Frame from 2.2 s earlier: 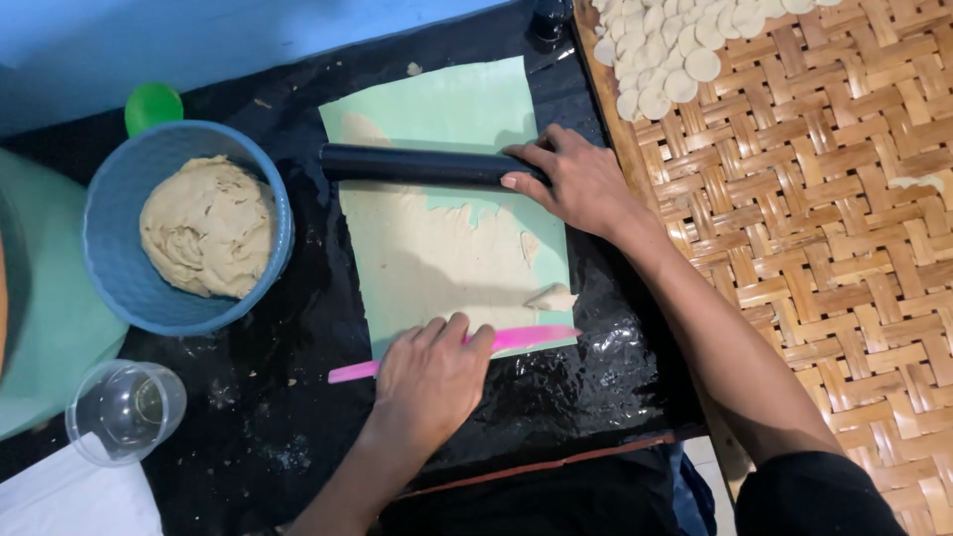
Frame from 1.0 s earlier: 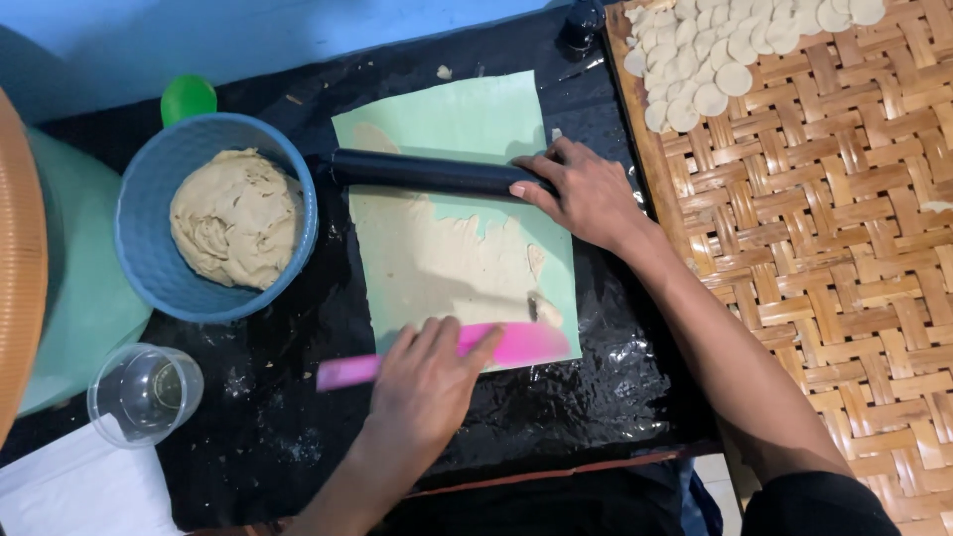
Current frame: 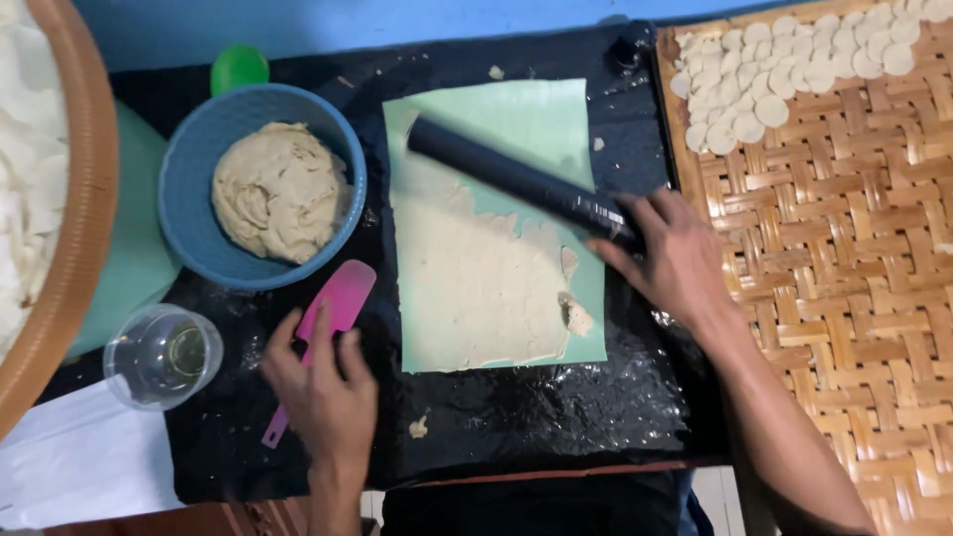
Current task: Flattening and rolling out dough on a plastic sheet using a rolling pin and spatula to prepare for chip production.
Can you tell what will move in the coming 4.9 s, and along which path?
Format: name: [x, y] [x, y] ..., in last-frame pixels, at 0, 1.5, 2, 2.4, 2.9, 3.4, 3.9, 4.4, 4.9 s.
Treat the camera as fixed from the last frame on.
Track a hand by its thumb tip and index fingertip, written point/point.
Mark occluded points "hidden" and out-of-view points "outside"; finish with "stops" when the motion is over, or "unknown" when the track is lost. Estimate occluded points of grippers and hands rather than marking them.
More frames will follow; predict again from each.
black rolling pin: [529, 186] [524, 333] [522, 299] [522, 267] [525, 299] [521, 302] [525, 303] [533, 297] [535, 283]
green plastic sheet with flattened dough: [496, 228] [496, 228] [496, 228] [496, 228] [477, 208] [472, 202] stops
left hand: [343, 340]/[325, 308] [525, 354]/[534, 302] [548, 269]/[510, 212] [543, 290]/[525, 240] [537, 324]/[531, 270] [543, 319]/[534, 262] [547, 316]/[512, 261] [547, 319]/[528, 264] [543, 304]/[529, 245]
right hand: [591, 249]/[623, 199] [605, 325]/[616, 279] [601, 253]/[624, 211] [612, 224]/[641, 187] [592, 329]/[607, 317] [587, 264]/[599, 218] [597, 260]/[612, 207] [596, 295]/[629, 241] [600, 271]/[622, 215]

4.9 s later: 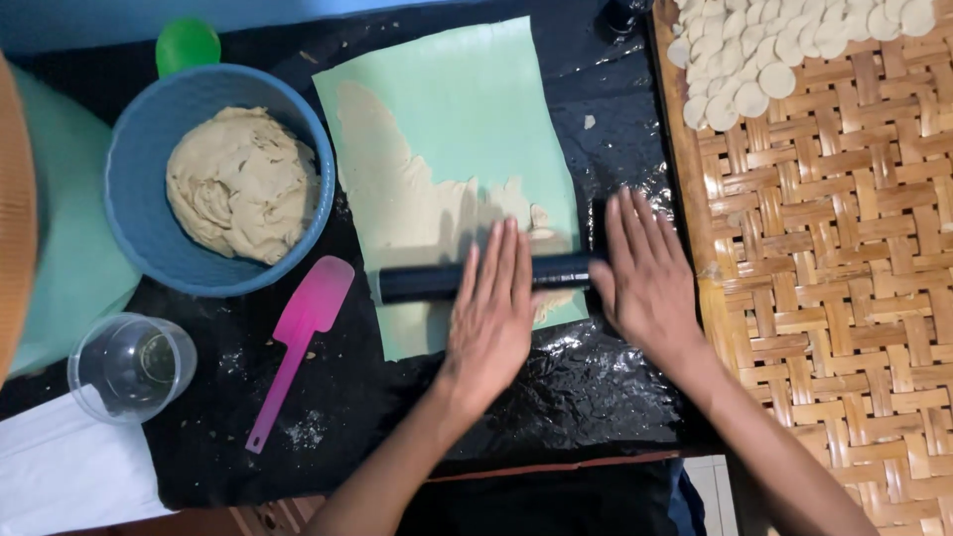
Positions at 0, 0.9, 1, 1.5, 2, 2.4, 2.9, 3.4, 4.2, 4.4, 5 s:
black rolling pin: [524, 274] [520, 299] [521, 288] [524, 311] [523, 296] [525, 325] [524, 292] [517, 293] [532, 325] [531, 302] [515, 260]
green plastic sheet with flattened dough: [454, 189] [454, 189] [454, 189] [454, 189] [454, 189] [454, 189] [454, 189] [454, 189] [454, 189] [454, 189] [473, 217]
left hand: [533, 295]/[517, 232] [533, 316]/[514, 259] [536, 287]/[508, 226] [538, 345]/[516, 289] [510, 315]/[510, 265] [514, 349]/[511, 303] [535, 283]/[497, 220] [533, 284]/[489, 227] [501, 353]/[525, 305] [492, 328]/[499, 282] [488, 290]/[496, 238]
right hand: [594, 260]/[618, 197] [593, 283]/[605, 225] [589, 257]/[601, 202] [597, 316]/[627, 253] [628, 303]/[635, 258] [605, 326]/[616, 275] [597, 261]/[621, 202] [582, 272]/[621, 209] [606, 342]/[631, 284] [654, 330]/[694, 300] [611, 339]/[606, 318]

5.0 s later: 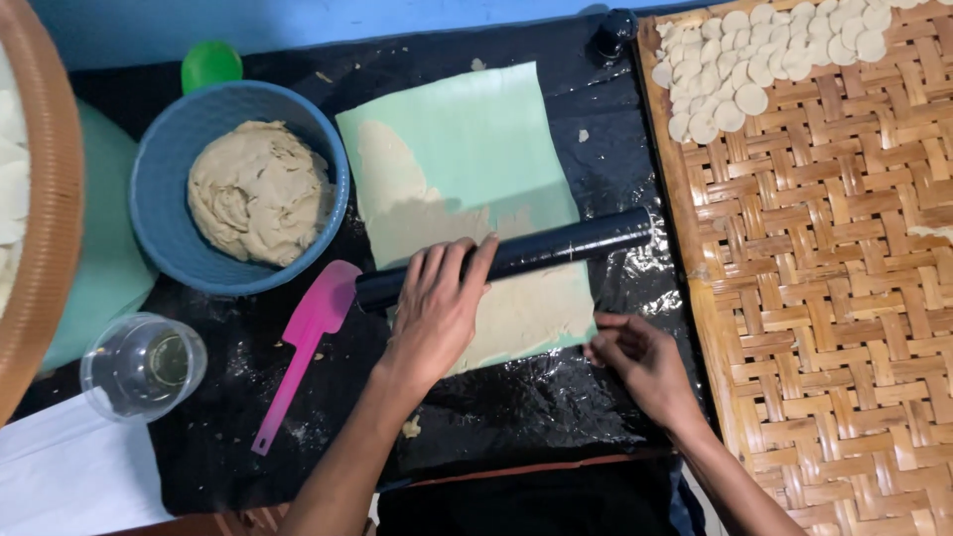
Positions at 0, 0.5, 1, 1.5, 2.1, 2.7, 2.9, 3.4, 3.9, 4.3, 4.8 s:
black rolling pin: [506, 258] [504, 281] [502, 248] [508, 285] [504, 269] [509, 291] [498, 259] [495, 244] [497, 208] [500, 288] [496, 228]
left hand: [481, 286]/[488, 237] [476, 306]/[505, 258] [518, 209]/[484, 155] [509, 311]/[503, 264] [527, 253]/[490, 195] [505, 315]/[498, 268] [500, 285]/[491, 232] [501, 272]/[481, 218] [501, 234]/[489, 182] [502, 313]/[498, 269] [519, 188]/[485, 137]
right hand: [601, 336]/[596, 317] [573, 273]/[582, 227] [566, 193]/[582, 145] [584, 280]/[596, 230] [570, 241]/[587, 191] [569, 293]/[595, 232] [569, 237]/[582, 190] [556, 216]/[566, 160] [561, 134]/[573, 97] [566, 289]/[586, 242] [564, 180]/[574, 133]

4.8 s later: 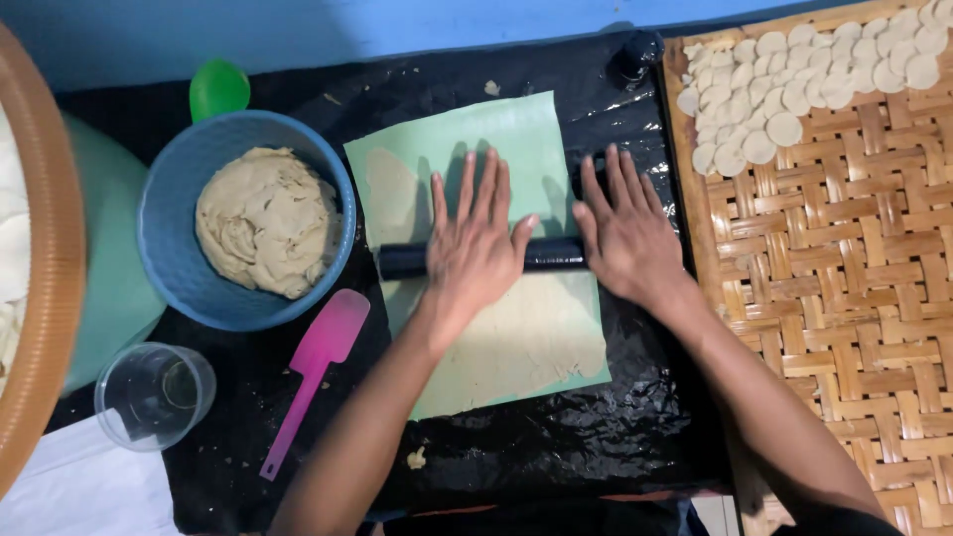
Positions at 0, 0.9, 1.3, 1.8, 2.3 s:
black rolling pin: [506, 256] [507, 259] [506, 215] [522, 299] [509, 350]
green plastic sheet with flattened dough: [478, 253] [478, 253] [478, 253] [481, 295] [479, 310]
left hand: [531, 216]/[497, 162] [535, 239]/[499, 185] [521, 141]/[468, 90] [517, 324]/[525, 274] [519, 374]/[515, 329]
right hand: [579, 209]/[591, 158] [572, 230]/[590, 178] [563, 141]/[588, 94] [578, 184]/[564, 124] [582, 369]/[593, 320]

